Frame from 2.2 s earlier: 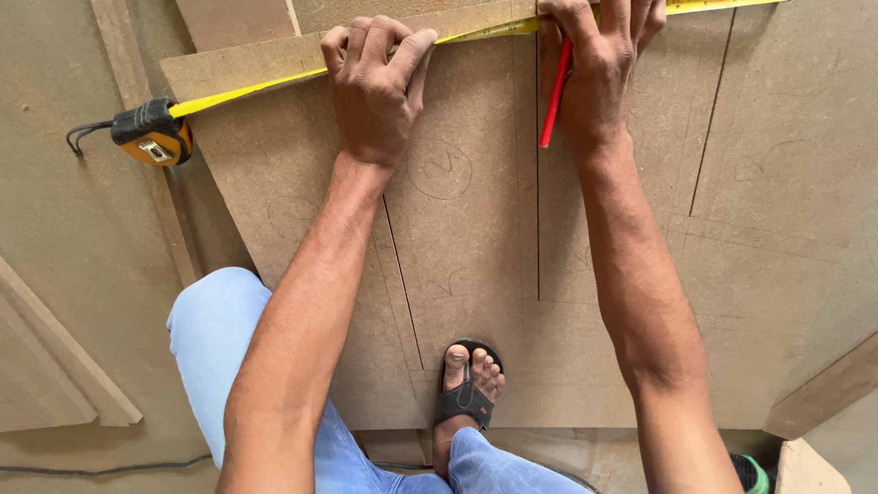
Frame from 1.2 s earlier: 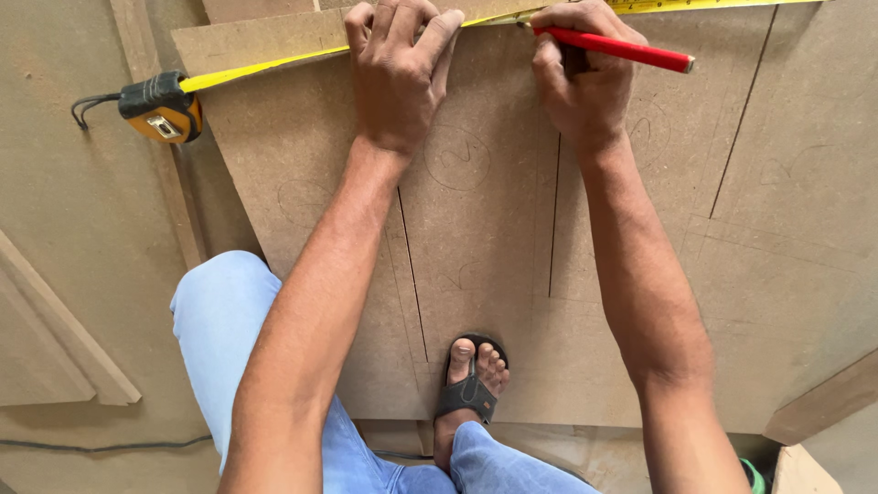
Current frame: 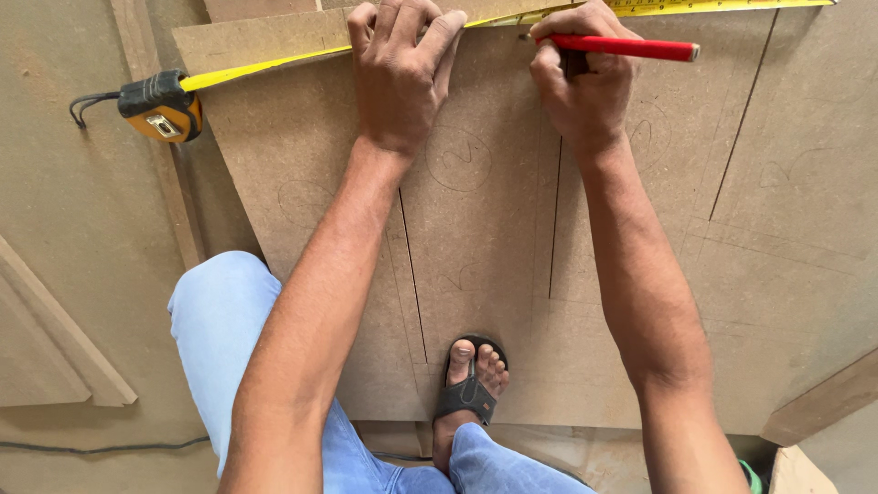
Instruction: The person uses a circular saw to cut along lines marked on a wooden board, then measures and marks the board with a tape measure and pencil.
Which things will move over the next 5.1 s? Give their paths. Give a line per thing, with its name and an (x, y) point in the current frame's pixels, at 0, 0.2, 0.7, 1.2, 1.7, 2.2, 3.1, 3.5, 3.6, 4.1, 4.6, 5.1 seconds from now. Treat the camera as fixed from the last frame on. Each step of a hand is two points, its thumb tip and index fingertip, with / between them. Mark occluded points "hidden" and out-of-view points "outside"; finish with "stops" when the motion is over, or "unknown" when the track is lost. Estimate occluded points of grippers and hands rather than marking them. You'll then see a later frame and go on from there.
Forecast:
yellow and black tape measure: (160, 108) (162, 109) (159, 109) (158, 109) (175, 118) (224, 142) (306, 135) (310, 134) (308, 130) (313, 85) (320, 75) (323, 80)
red carpenter pencil: (613, 45) (613, 49) (610, 47) (621, 43) (645, 77) (656, 54) (757, 26) (806, 12) (804, 13) outside outside outside
left hand: (465, 27)/(461, 19) (466, 28)/(462, 21) (461, 28)/(456, 20) (461, 28)/(456, 20) (463, 34)/(458, 24) (460, 55)/(460, 50) (582, 6)/(585, 0) (578, 14)/outside (590, 7)/outside stops
right hand: (554, 42)/(539, 36) (555, 41)/(540, 34) (551, 40)/(534, 33) (556, 40)/(542, 37) (642, 6)/outside (651, 9)/(653, 5) unknown

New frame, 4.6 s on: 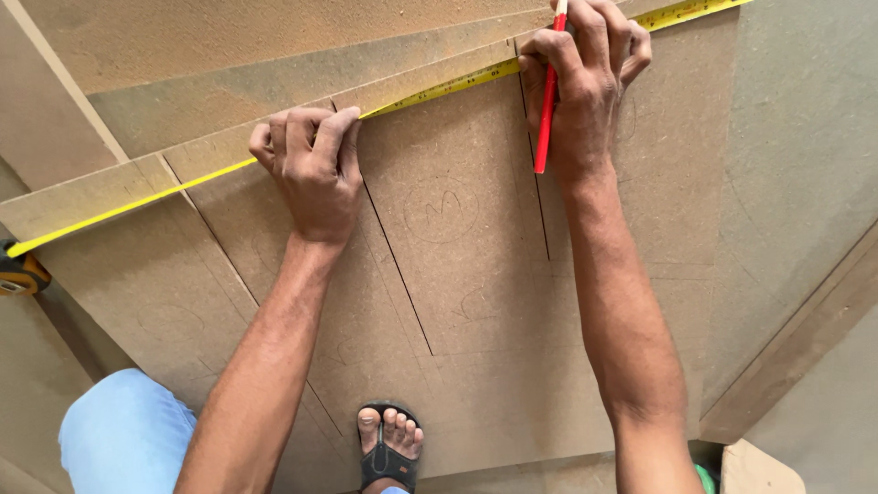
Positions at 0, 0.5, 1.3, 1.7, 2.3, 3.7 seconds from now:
yellow and black tape measure: (22, 270) (23, 277) (20, 279) outside outside (20, 254)
red carpenter pencil: (550, 89) (551, 94) (564, 104) (574, 111) (573, 95) (580, 102)
right hand: (518, 51)/(528, 50) (516, 53)/(529, 49) (543, 39)/(541, 28) (514, 104)/(499, 88) (511, 91)/(499, 87) (518, 99)/(501, 93)

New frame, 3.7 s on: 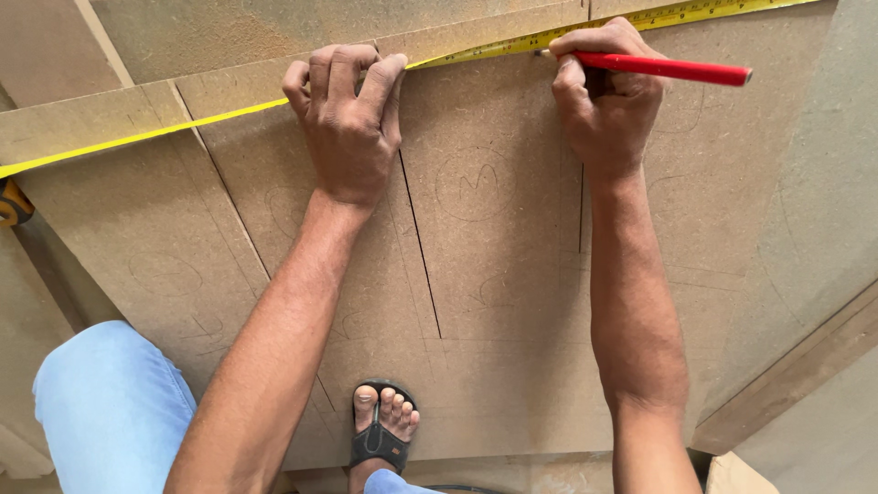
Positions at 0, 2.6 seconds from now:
yellow and black tape measure: (14, 200) (29, 295)
red carpenter pencil: (648, 66) (616, 256)
left hand: (406, 70)/(402, 62) (55, 248)/(23, 213)
right hand: (575, 59)/(559, 50) (612, 223)/(607, 235)

